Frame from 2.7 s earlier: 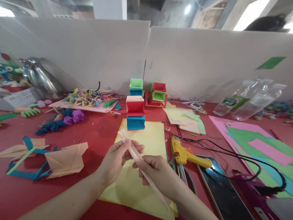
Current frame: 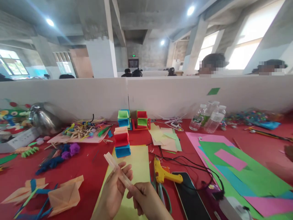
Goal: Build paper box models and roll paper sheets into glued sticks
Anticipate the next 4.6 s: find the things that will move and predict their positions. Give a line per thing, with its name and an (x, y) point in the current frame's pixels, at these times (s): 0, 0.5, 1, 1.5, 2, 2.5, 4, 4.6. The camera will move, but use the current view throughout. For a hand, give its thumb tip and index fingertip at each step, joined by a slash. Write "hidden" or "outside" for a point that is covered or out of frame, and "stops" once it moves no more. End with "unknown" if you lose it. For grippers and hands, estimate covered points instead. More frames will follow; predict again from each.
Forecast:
folded peach paper strip: (125, 180) (114, 209) (118, 216) (117, 219) (120, 217) outside outside outside
yellow hot glue gun: (163, 174) (163, 174) (163, 174) (163, 174) (163, 174) (158, 171) (137, 186) (135, 187)
left hand: (120, 167)/(122, 164) (106, 194)/(110, 192) (95, 213)/(95, 215) outside outside/(124, 219) outside/(122, 215) outside/(123, 189) outside/(123, 190)
right hand: (128, 182)/(128, 201) outside (140, 213)/outside (139, 219)/outside outside (169, 179)/(163, 167) (131, 193)/(134, 193) (130, 193)/(132, 192)

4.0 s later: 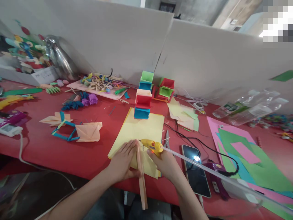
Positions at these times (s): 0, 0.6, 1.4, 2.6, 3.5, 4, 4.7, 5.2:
folded peach paper strip: (141, 174) (141, 174) (141, 173) (140, 173) (140, 169) (140, 157) stops
yellow hot glue gun: (154, 147) (153, 147) (153, 147) (158, 171) (159, 173) (160, 174) (162, 186) (162, 195)
left hand: (141, 175)/(139, 144) (141, 176)/(139, 145) (142, 176)/(139, 145) (141, 172)/(138, 146) (141, 170)/(138, 144) (140, 155)/(143, 143) (141, 178)/(141, 142) (141, 179)/(141, 142)
right hand: (149, 150)/(149, 150) (148, 150)/(148, 149) (148, 150)/(148, 148) (154, 177)/(153, 175) unknown

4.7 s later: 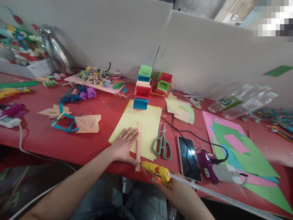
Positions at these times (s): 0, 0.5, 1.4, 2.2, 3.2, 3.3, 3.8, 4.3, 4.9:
folded peach paper strip: (138, 147) (138, 147) (138, 147) (135, 151) (132, 147) stops
yellow hot glue gun: (158, 171) (158, 179) (187, 148) (177, 128) stops
left hand: (138, 165)/(139, 133) (138, 166)/(139, 134) (138, 166)/(140, 134) (134, 152)/(131, 137) (121, 155)/(126, 151) (121, 153)/(126, 149) (120, 150)/(123, 151) (119, 145)/(120, 147) (120, 149)/(120, 151)
right hand: (156, 176)/(154, 177) (156, 184)/(154, 183) (178, 149)/(179, 148) (147, 155)/(147, 152) (144, 149)/(140, 147) (142, 148)/(138, 146) (143, 149)/(139, 149) (142, 144)/(142, 147) (140, 148)/(140, 151)

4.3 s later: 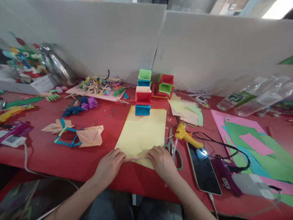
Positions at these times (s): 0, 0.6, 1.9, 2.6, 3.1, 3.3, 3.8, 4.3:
folded peach paper strip: (136, 158) (135, 160) (161, 113) (164, 114) (163, 111) (162, 111) (164, 112) (162, 118)
left hand: (124, 157)/(125, 160) (125, 162)/(125, 164) (162, 113)/(160, 120) (166, 111)/(165, 121) (164, 112)/(160, 121) (162, 114)/(160, 122) (160, 113)/(159, 121) (155, 117)/(150, 124)
right hand: (148, 154)/(149, 157) (146, 160)/(146, 163) (170, 107)/(166, 111) (167, 110)/(167, 113) (164, 110)/(160, 107) (163, 109)/(161, 108) (177, 103)/(172, 104) (171, 116)/(171, 118)

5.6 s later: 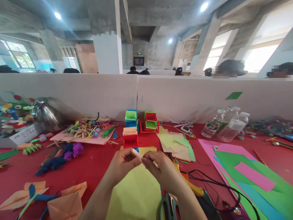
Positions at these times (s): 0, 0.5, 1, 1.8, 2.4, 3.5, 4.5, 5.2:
folded peach paper strip: (140, 156) (136, 158) (134, 160) (138, 155) (136, 158) (134, 145) (148, 158) (151, 161)
left hand: (143, 159)/(141, 162) (133, 148)/(134, 159) (128, 144)/(134, 158) (137, 151)/(138, 154) (130, 144)/(135, 148) (122, 144)/(115, 130) (150, 161)/(150, 171) (152, 163)/(155, 176)
right hand: (142, 159)/(145, 167) (138, 159)/(139, 166) (137, 162)/(139, 170) (140, 160)/(142, 168) (138, 160)/(141, 169) (154, 152)/(154, 155) (149, 150)/(149, 162) (154, 146)/(148, 154)

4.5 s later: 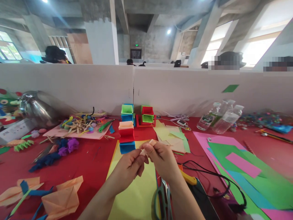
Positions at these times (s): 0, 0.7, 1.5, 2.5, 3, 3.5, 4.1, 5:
folded peach paper strip: (145, 151) (148, 154) (166, 152) (122, 149) (165, 144) (137, 164) (114, 166) (109, 165)
left hand: (146, 154)/(146, 164) (148, 156)/(151, 168) (147, 164)/(147, 176) (127, 140)/(130, 145) (148, 162)/(149, 176) (131, 141)/(138, 144) (103, 135)/(104, 132) (106, 135)/(107, 128)
right hand: (145, 143)/(145, 155) (151, 139)/(145, 147) (189, 129)/(184, 133) (134, 162)/(131, 161) (169, 134)/(165, 138) (137, 166)/(127, 165) (120, 192)/(114, 201) outside/(102, 212)

